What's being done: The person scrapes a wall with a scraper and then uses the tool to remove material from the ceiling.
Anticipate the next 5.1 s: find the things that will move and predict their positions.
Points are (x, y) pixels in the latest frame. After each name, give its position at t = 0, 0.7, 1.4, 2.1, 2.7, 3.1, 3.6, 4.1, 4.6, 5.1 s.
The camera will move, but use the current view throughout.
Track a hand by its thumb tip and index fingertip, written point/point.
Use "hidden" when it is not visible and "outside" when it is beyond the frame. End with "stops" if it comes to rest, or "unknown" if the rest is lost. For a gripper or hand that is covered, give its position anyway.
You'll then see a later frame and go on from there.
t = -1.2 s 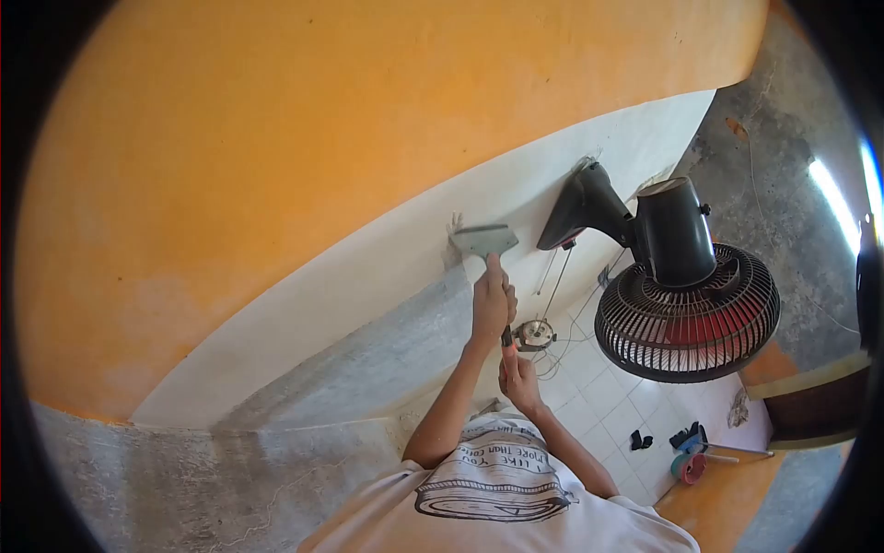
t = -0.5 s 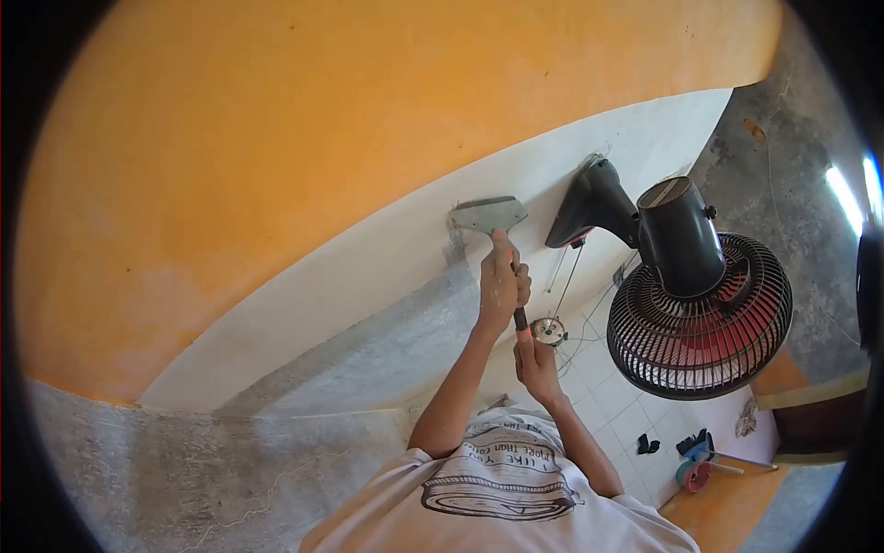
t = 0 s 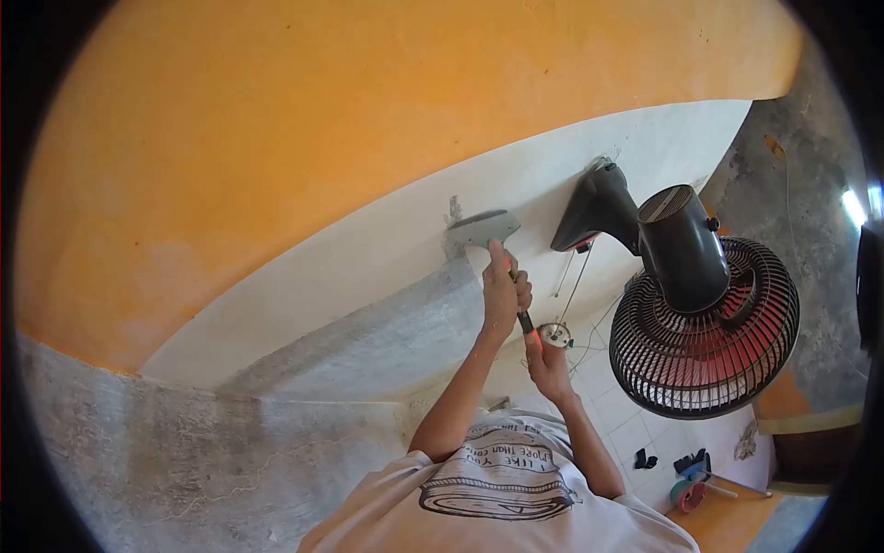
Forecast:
grey scraper with red and black handle: (507, 264) (502, 257) (503, 248) (504, 250) (503, 258) (500, 259) (499, 260) (500, 261) (494, 301) (486, 297)
left hand: (491, 238)/(511, 271) (481, 236)/(508, 267) (485, 225)/(512, 259) (487, 229)/(511, 261) (486, 231)/(509, 265) (485, 231)/(507, 266) (484, 229)/(505, 263) (484, 230)/(504, 266) (496, 301)/(510, 320) (483, 292)/(497, 314)
right hand: (530, 335)/(533, 360) (532, 332)/(535, 350) (536, 328)/(537, 349) (535, 335)/(534, 360) (527, 341)/(529, 361) (524, 341)/(525, 360) (524, 339)/(524, 362) (528, 344)/(529, 370) (524, 360)/(520, 367) (507, 355)/(506, 368)

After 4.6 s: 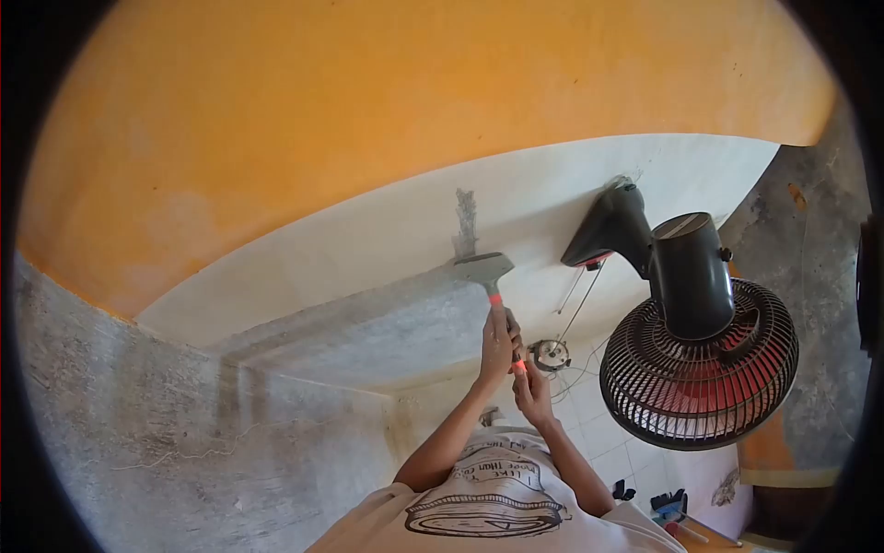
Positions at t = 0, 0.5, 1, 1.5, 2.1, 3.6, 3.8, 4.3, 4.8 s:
grey scraper with red and black handle: (497, 304) (490, 299) (504, 288) (503, 292) (503, 266) (506, 254) stops
left hand: (499, 304)/(510, 325) (488, 292)/(498, 317) (501, 281)/(511, 308) (498, 282)/(511, 310) (499, 261)/(508, 296) (503, 242)/(512, 282) stops
right hand: (518, 368)/(513, 374) (502, 360)/(499, 374) (514, 351)/(512, 361) (513, 354)/(511, 363) (514, 344)/(512, 355) (523, 338)/(518, 360) (527, 335)/(523, 361) (527, 339)/(522, 365) (521, 345)/(516, 363)

